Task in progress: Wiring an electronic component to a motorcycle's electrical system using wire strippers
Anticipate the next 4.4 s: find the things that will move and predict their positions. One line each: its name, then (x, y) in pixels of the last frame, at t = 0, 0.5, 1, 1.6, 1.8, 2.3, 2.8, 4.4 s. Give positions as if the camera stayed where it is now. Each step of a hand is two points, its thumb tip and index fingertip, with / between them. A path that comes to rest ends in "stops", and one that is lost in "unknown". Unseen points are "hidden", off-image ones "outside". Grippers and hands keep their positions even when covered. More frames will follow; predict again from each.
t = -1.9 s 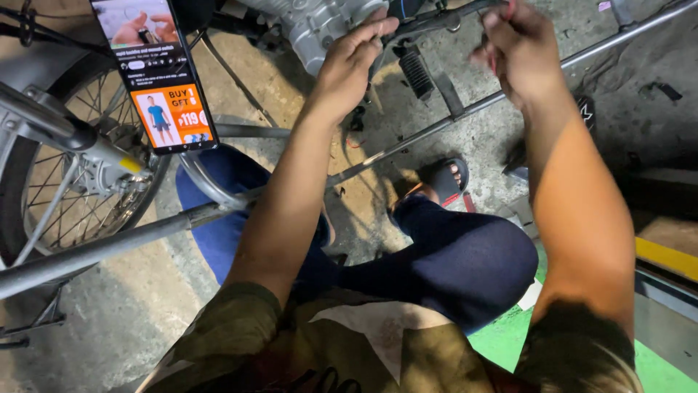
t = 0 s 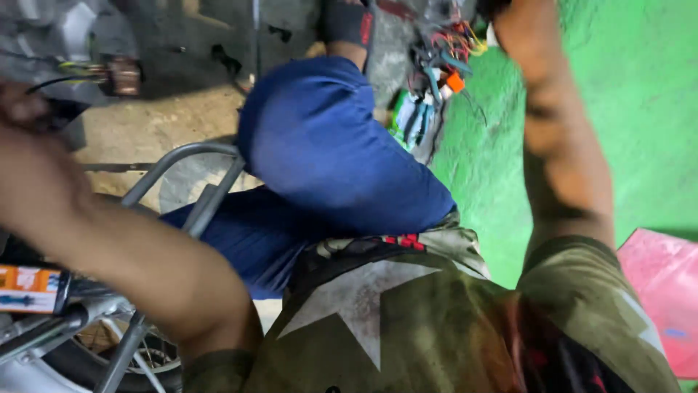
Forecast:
green-handled wire stripper: (433, 79) (429, 46) outside (24, 10) (12, 7) (1, 7) outside (49, 23)
black relay module with yellow and black wires: (109, 74) (130, 70) (71, 86) (44, 129) (42, 129) (41, 123) (30, 127) (39, 118)
left hand: (17, 102)/(18, 95) (14, 83)/outside outside outside outside outside outside outside
right hand: (479, 26)/(481, 29) (427, 78)/(447, 37) (398, 11)/outside (79, 25)/outside (69, 12)/outside (57, 8)/outside (74, 5)/outside (74, 77)/(71, 56)

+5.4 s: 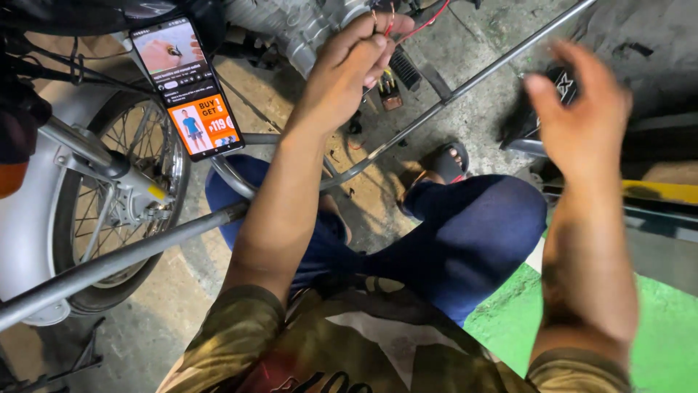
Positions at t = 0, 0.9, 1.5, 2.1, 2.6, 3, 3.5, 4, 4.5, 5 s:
red wire: (423, 24) outside outside outside outside outside outside outside outside outside
black relay module with yellow and black wires: (388, 90) (364, 93) (366, 87) (364, 87) (353, 101) (344, 110) hidden hidden hidden hidden
left hand: (383, 39)/(411, 29) (373, 24)/(375, 15) (376, 30)/(377, 9) (377, 23)/(381, 14) (384, 49)/(384, 52) (381, 65)/(374, 76) (389, 65)/(386, 70) (378, 76)/(386, 54) (374, 62)/(377, 63) (374, 72)/(374, 72)
right hand: (529, 85)/(550, 54) (396, 14)/(393, 9) (386, 21)/(399, 12) (381, 25)/(403, 6) (398, 23)/(390, 38) (401, 45)/(386, 50) (408, 54)/(421, 53) (409, 57)/(414, 65) (389, 61)/(401, 57) (404, 44)/(411, 60)

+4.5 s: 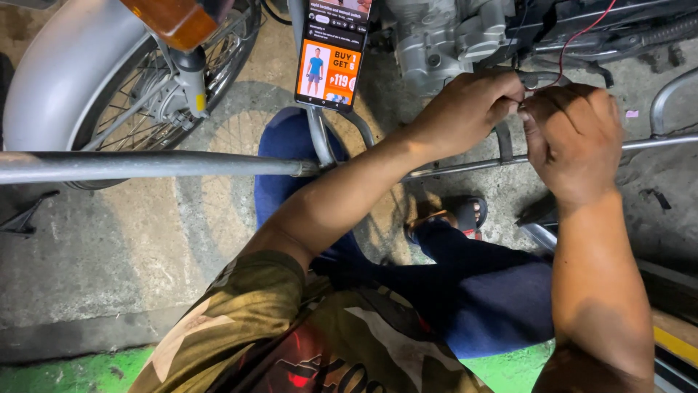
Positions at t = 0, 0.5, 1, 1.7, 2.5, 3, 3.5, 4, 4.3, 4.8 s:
red wire: (565, 50) (558, 47) (567, 51) (571, 57) hidden hidden (577, 111) (564, 129) (558, 120) (544, 112)
black relay module with yellow and black wires: hidden hidden hidden hidden (486, 122) (488, 121) (516, 142) (486, 112) (473, 103) (478, 93)
left hand: (512, 103)/(514, 105) (503, 110)/(507, 111) (518, 109)/(517, 112) (515, 108)/(514, 107) (539, 85)/(545, 89) (540, 93)/(554, 91) (467, 112)/(464, 131) (473, 99)/(487, 100) (465, 96)/(477, 80) (476, 91)/(484, 75)
right hand: (525, 109)/(537, 111) (540, 101)/(537, 117) (535, 109)/(554, 118) (529, 109)/(538, 111) (558, 88)/(559, 77) (560, 90)/(569, 121) (562, 130)/(556, 141) (591, 156)/(585, 159) (605, 146)/(594, 147) (584, 142)/(577, 140)

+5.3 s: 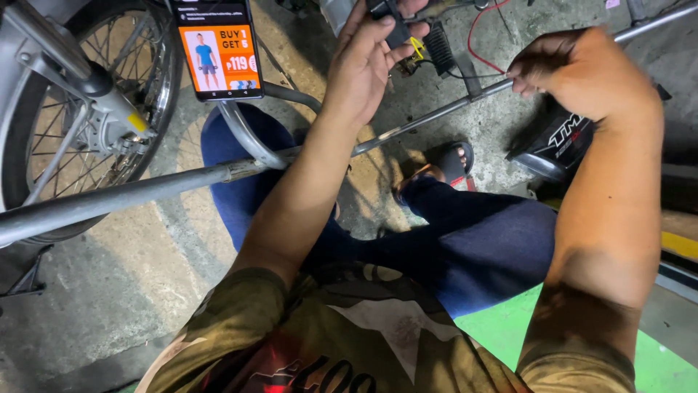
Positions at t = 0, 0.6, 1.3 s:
red wire: (471, 39) (448, 15) (448, 13)
black relay module with yellow and black wires: (393, 24) (391, 3) (408, 5)
left hand: (388, 24)/outside (401, 19)/outside (421, 23)/outside
right hand: (522, 74)/(512, 74) (521, 31)/(512, 15) (478, 36)/(477, 17)

